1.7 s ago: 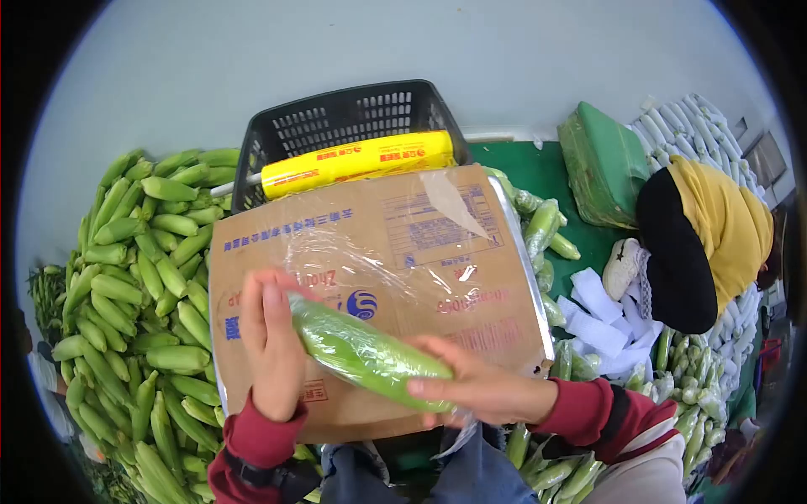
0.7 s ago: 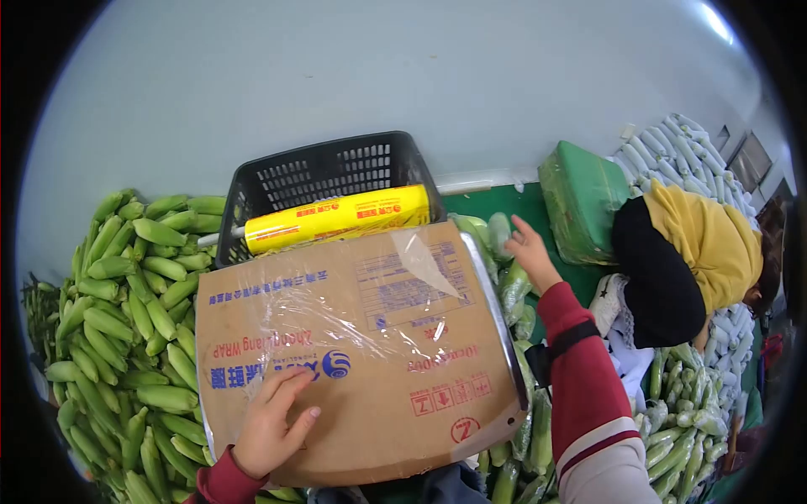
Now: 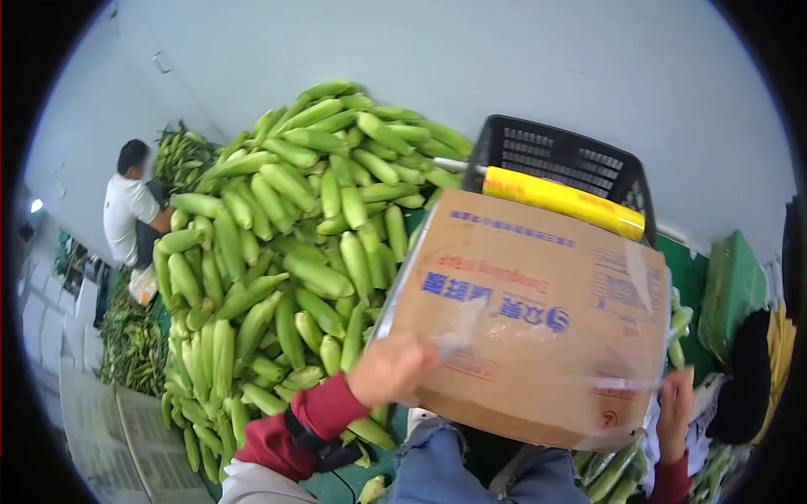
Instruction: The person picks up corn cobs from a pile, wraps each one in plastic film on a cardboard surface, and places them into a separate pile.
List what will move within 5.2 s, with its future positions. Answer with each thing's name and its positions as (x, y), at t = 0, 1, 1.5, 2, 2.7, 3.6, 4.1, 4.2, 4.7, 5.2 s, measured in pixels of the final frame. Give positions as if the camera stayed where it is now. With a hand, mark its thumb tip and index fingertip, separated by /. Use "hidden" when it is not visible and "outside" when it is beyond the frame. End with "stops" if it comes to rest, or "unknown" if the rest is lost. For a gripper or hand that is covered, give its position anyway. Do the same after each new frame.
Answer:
green corn cob: hidden (341, 344) (546, 367) (525, 338) (525, 302) (532, 400) (595, 370) (603, 337) (680, 270) (694, 261)
clear plastic film sheet: (530, 353) (523, 357) (583, 321) (567, 296) (556, 253) (562, 281) stops
left hand: (421, 355)/(424, 352) (355, 384)/(351, 345) (550, 404)/(575, 371) (517, 332)/(518, 326) (546, 280)/(554, 238) (583, 275)/(589, 260) (586, 433)/(596, 353) (620, 419)/(612, 343) (554, 376)/(570, 337) (503, 286)/(511, 274)
right hand: (661, 388)/(662, 390) (612, 420)/(612, 418) (603, 383)/(614, 361) (580, 340)/(589, 343) (559, 325)/(574, 293) (609, 380)/(546, 408) (723, 333)/(704, 308) (684, 349)/(669, 313) (691, 275)/(697, 273) (624, 358)/(633, 328)

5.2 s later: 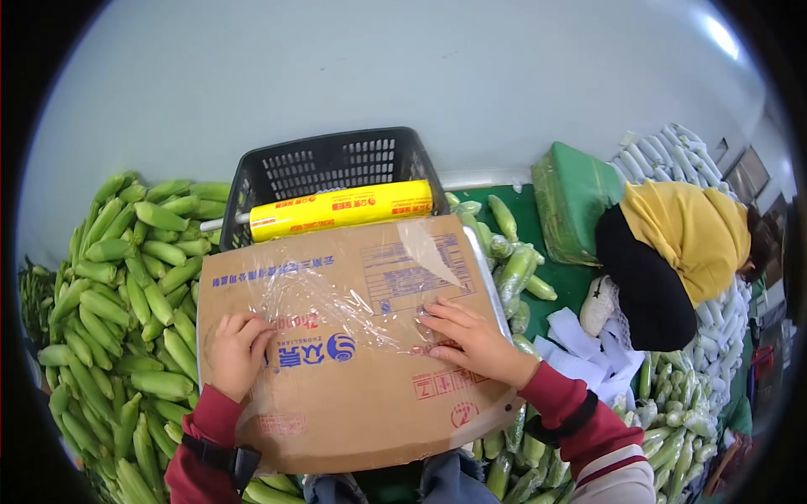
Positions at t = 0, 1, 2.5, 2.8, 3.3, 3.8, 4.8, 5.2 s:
film-wrapped corn cob: (516, 275) (489, 205) (472, 192) stops
film-wrapped corn cob: hidden hidden (502, 277) (508, 259) (512, 248) (512, 248) (512, 248) hidden
film-wrapped corn cob: hidden hidden hidden hidden (492, 295) (507, 292) (496, 239) (496, 239)
film-wrapped corn cob: hidden hidden hidden hidden (522, 335) (522, 335) (538, 281) (510, 251)
film-wrapped corn cob: hidden hidden hidden hidden hidden hidden (528, 321) (510, 323)
left hand: (267, 341)/(268, 327) (292, 416)/(283, 378) (294, 414)/(286, 376) (295, 414)/(286, 375) (296, 413)/(287, 376) (293, 414)/(286, 377) (287, 419)/(276, 383) (295, 412)/(287, 373)
right hand: (440, 351)/(434, 317) (485, 205)/(491, 198) (492, 321)/(492, 288) (483, 284)/(486, 264) (491, 289)/(492, 270) (520, 247)/(523, 239) (543, 284)/(536, 288) (510, 294)/(518, 285)

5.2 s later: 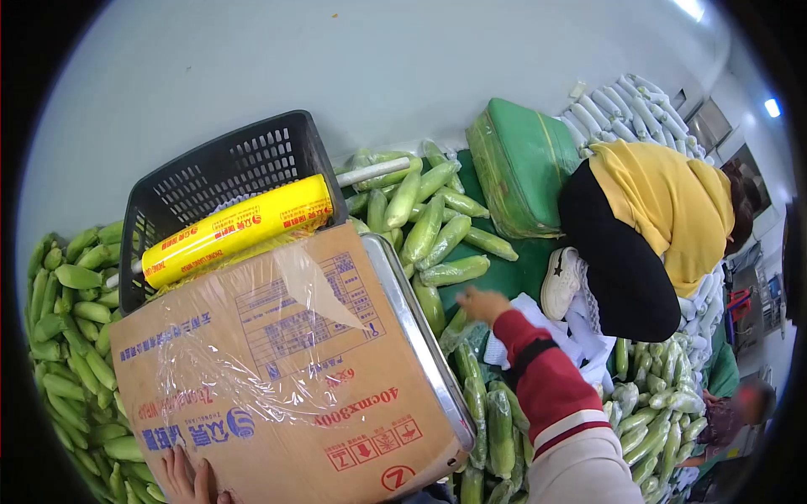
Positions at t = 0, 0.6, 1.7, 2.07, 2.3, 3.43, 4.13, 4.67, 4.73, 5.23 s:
film-wrapped corn cob: (455, 328) (415, 219) hidden hidden hidden hidden hidden hidden hidden hidden
green corn cob: hidden hidden hidden hidden hidden hidden (259, 493) outside (270, 495) outside
clear plastic film sheet: (240, 378) (240, 378) (225, 373) (210, 379) (198, 418) (275, 484) (234, 473) (214, 466) (200, 449) (187, 397)
left hand: (223, 491)/(200, 458) (220, 492)/(198, 458) (184, 441)/(169, 424) (160, 424)/(154, 418) (139, 464)/(128, 454) outside/(133, 498) outside outside/(234, 493) (257, 498)/(210, 459) (216, 409)/(189, 348)
right hand: (451, 295)/(460, 279) (427, 226)/(435, 199) (352, 419)/(340, 405) (351, 408)/(345, 403) (408, 418)/(409, 409) (412, 483)/(409, 475) (295, 492)/(292, 466) (276, 477)/(292, 458) (257, 478)/(261, 450) outside/(284, 500)

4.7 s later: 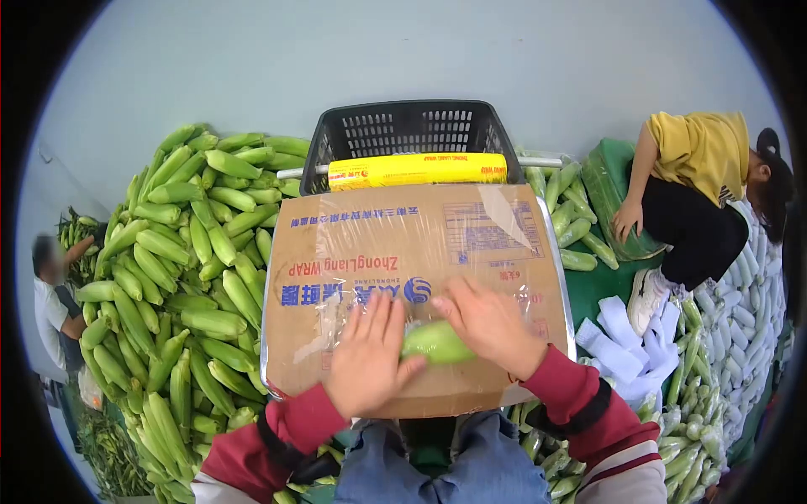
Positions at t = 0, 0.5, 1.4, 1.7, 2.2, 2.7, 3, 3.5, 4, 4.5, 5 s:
green corn cob: (431, 343) (403, 358) (532, 328) (577, 340) (557, 273) hidden hidden hidden hidden hidden hidden
green corn cob: hidden hidden hidden hidden hidden hidden hidden (272, 385) (226, 364) (429, 345) (417, 354)
clear plastic film sheet: (403, 277) (405, 241) (439, 237) (439, 237) (439, 237) (417, 246) (381, 273) (388, 343) (401, 335) (421, 297) (429, 282)
left hand: (411, 348)/(393, 298) (392, 277)/(385, 227) (468, 359)/(458, 307) (504, 382)/(513, 380) (368, 338)/(373, 307) (340, 287)/(340, 266) (287, 303)/(284, 300) (302, 408)/(274, 395) (246, 389)/(228, 347) (423, 408)/(421, 367) (389, 357)/(380, 348)
right hand: (434, 320)/(445, 300) (447, 395)/(435, 356) (613, 292)/(582, 275) (581, 369)/(577, 305) (554, 287)/(566, 269) (514, 300)/(507, 281) (558, 293)/(554, 294) (521, 388)/(522, 387) (521, 389)/(522, 384) (453, 352)/(459, 323) (442, 339)/(453, 328)

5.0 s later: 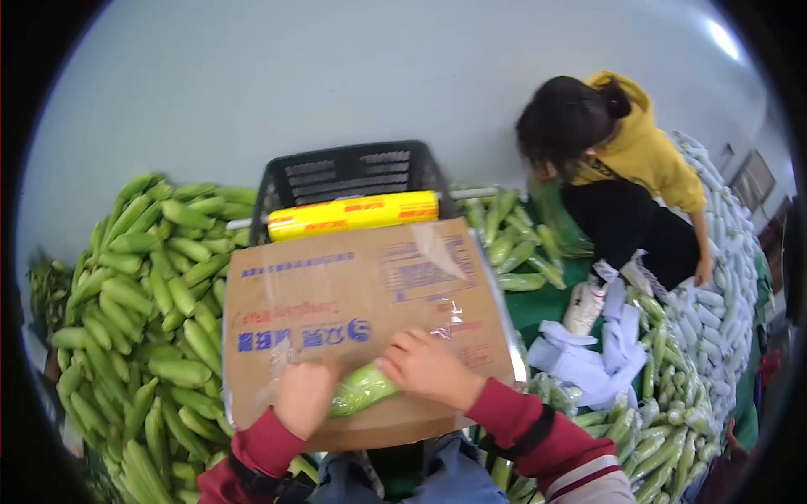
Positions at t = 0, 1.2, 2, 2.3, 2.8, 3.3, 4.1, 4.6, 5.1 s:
green corn cob: (363, 388) (397, 398) (460, 353) (533, 274) hidden hidden hidden hidden hidden
green corn cob: hidden hidden hidden hidden hidden hidden (225, 468) (392, 374) (359, 364)
clear plastic film sheet: (366, 321) (361, 289) (361, 289) (361, 289) (361, 289) (345, 368) (356, 371) (360, 338) (351, 308)
left hand: (338, 393)/(329, 385) (376, 377)/(373, 315) (433, 455)/(449, 417) (335, 400)/(330, 372) (301, 353)/(299, 324) (251, 405)/(251, 400) (255, 496)/(237, 462) (384, 400)/(384, 364) (337, 363)/(331, 349)
right hand: (385, 372)/(395, 362) (412, 397)/(372, 417) (478, 382)/(521, 286) (523, 291)/(540, 263) (478, 302)/(471, 287) (492, 363)/(487, 360) (464, 409)/(462, 403) (412, 395)/(413, 372) (375, 359)/(396, 347)

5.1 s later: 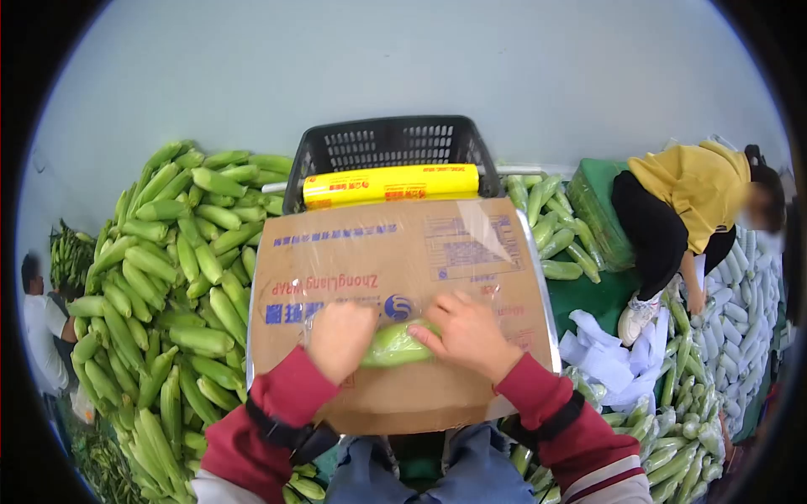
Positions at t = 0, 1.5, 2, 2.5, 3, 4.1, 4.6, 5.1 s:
green corn cob: (396, 344) (452, 350) (566, 298) hidden hidden hidden hidden hidden
green corn cob: hidden hidden hidden hidden hidden (425, 362) (378, 347) hidden
clear plastic film sheet: (391, 283) (398, 264) (398, 264) (398, 264) (372, 360) (401, 323) (399, 299) (466, 259)
left hand: (372, 341)/(367, 326) (381, 320)/(362, 272) (475, 402)/(486, 366) (339, 315)/(339, 292) (276, 413)/(279, 406) (421, 385)/(427, 343) (332, 341)/(329, 333) (374, 339)/(361, 303)
right hand: (414, 339)/(436, 328) (516, 337)/(477, 339) (562, 311)/(587, 268) (550, 276)/(551, 259) (519, 372)/(518, 370) (506, 399)/(506, 374) (414, 338)/(414, 332) (359, 319)/(367, 297)

